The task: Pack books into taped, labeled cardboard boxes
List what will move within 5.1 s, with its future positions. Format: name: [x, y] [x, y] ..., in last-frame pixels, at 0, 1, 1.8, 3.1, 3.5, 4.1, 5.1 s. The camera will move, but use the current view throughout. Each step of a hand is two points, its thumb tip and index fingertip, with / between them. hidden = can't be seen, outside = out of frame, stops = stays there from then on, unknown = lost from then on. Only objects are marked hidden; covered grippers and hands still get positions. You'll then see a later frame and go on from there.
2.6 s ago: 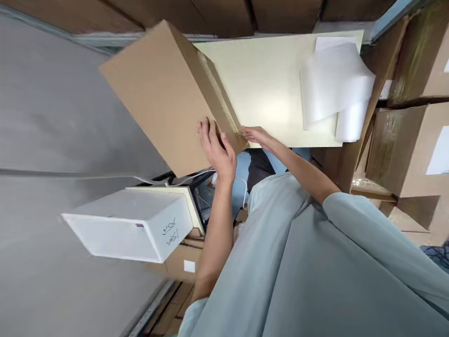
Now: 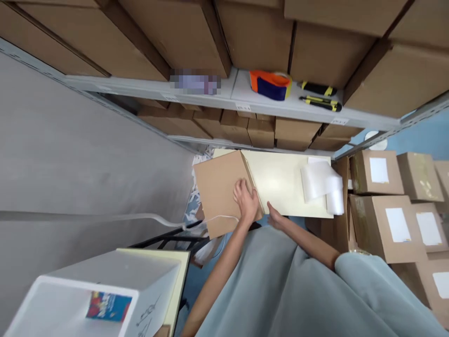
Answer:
taped brown cardboard box: [226, 192] [252, 168] [258, 171] [249, 167] stops
left hand: [251, 187]/[244, 176] [213, 174]/[213, 161] [231, 166]/[227, 164] [309, 173]/[305, 162] unknown

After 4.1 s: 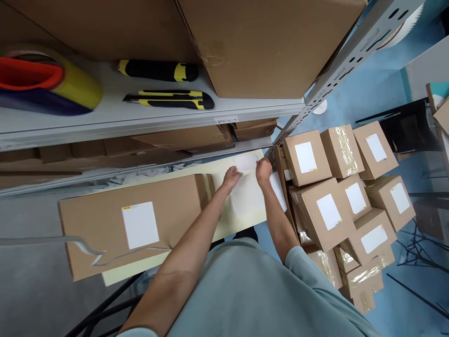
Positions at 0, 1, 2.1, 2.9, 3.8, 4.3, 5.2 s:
white adhesive label: hidden hidden [261, 162] [248, 197] outside outside outside
right hand: [258, 162]/[259, 163] [255, 166]/[256, 164] [269, 159]/[268, 162] [249, 201]/[251, 190] outside outside outside

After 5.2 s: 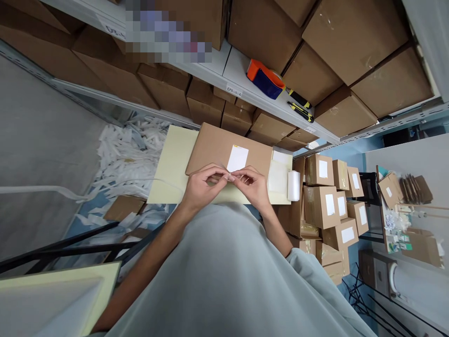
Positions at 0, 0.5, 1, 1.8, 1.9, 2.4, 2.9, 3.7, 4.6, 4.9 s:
white adhesive label: [232, 172] [233, 171] [237, 162] [234, 165] [239, 168] [240, 165] [243, 167] [240, 159] stops
white label backing sheet: hidden [208, 166] outside hidden hidden hidden hidden hidden hidden hidden
left hand: [229, 175]/[229, 178] [187, 161]/[190, 161] [21, 66]/outside [229, 168]/[225, 170] [234, 172]/[229, 172] [235, 167]/[228, 169] [238, 168]/[231, 170] [231, 159]/[228, 161] stops
right hand: [229, 175]/[230, 177] [246, 171]/[247, 174] [238, 172]/[240, 177] [225, 184]/[223, 187] [227, 187]/[224, 189] [249, 173]/[247, 176] [251, 170]/[250, 173] [246, 162]/[246, 165] stops

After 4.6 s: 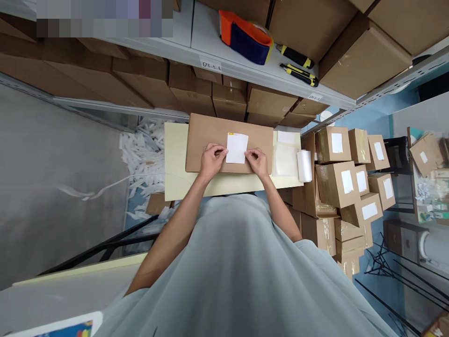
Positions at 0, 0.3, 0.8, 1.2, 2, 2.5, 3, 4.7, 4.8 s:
taped brown cardboard box: [229, 145] [229, 145] [229, 145] [229, 145] [229, 145] [229, 145] [229, 145] [220, 154] [212, 157]
white adhesive label: [236, 149] [237, 149] [237, 150] [237, 150] [235, 149] [236, 149] [236, 149] [228, 149] [220, 137]
left hand: [226, 150]/[226, 151] [226, 150]/[226, 151] [226, 151]/[226, 152] [228, 152]/[227, 152] [227, 150]/[226, 147] [236, 156]/[236, 140] [234, 159]/[238, 144] [178, 170]/[183, 164] [171, 166]/[170, 159]
right hand: [244, 150]/[245, 155] [245, 150]/[245, 155] [245, 151]/[245, 155] [245, 152]/[243, 154] [240, 157]/[243, 153] [239, 150]/[241, 141] [234, 158]/[239, 145] [251, 177]/[256, 166] [251, 177]/[259, 163]

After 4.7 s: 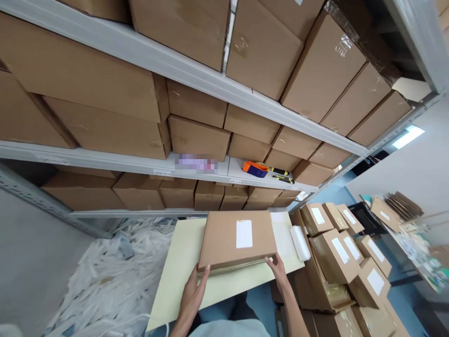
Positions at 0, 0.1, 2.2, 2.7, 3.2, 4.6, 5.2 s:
taped brown cardboard box: [237, 241] [234, 244] outside outside outside hidden hidden
white adhesive label: [244, 234] [242, 225] outside hidden hidden hidden hidden
left hand: [204, 264]/[201, 260] [205, 259]/[195, 255] outside unknown

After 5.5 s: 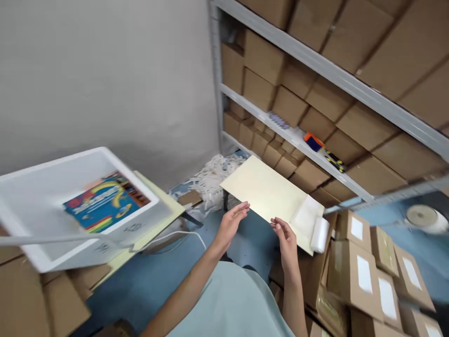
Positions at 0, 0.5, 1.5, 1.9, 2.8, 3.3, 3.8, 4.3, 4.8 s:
blue book with banana cover: [102, 203] [102, 203] [90, 208] [85, 210] [90, 149] [233, 147] [301, 159] [301, 156] [298, 160]
left hand: [245, 209]/[248, 202] [131, 206]/[140, 202] unknown
right hand: [276, 223]/[272, 218] [178, 191]/[179, 193] unknown

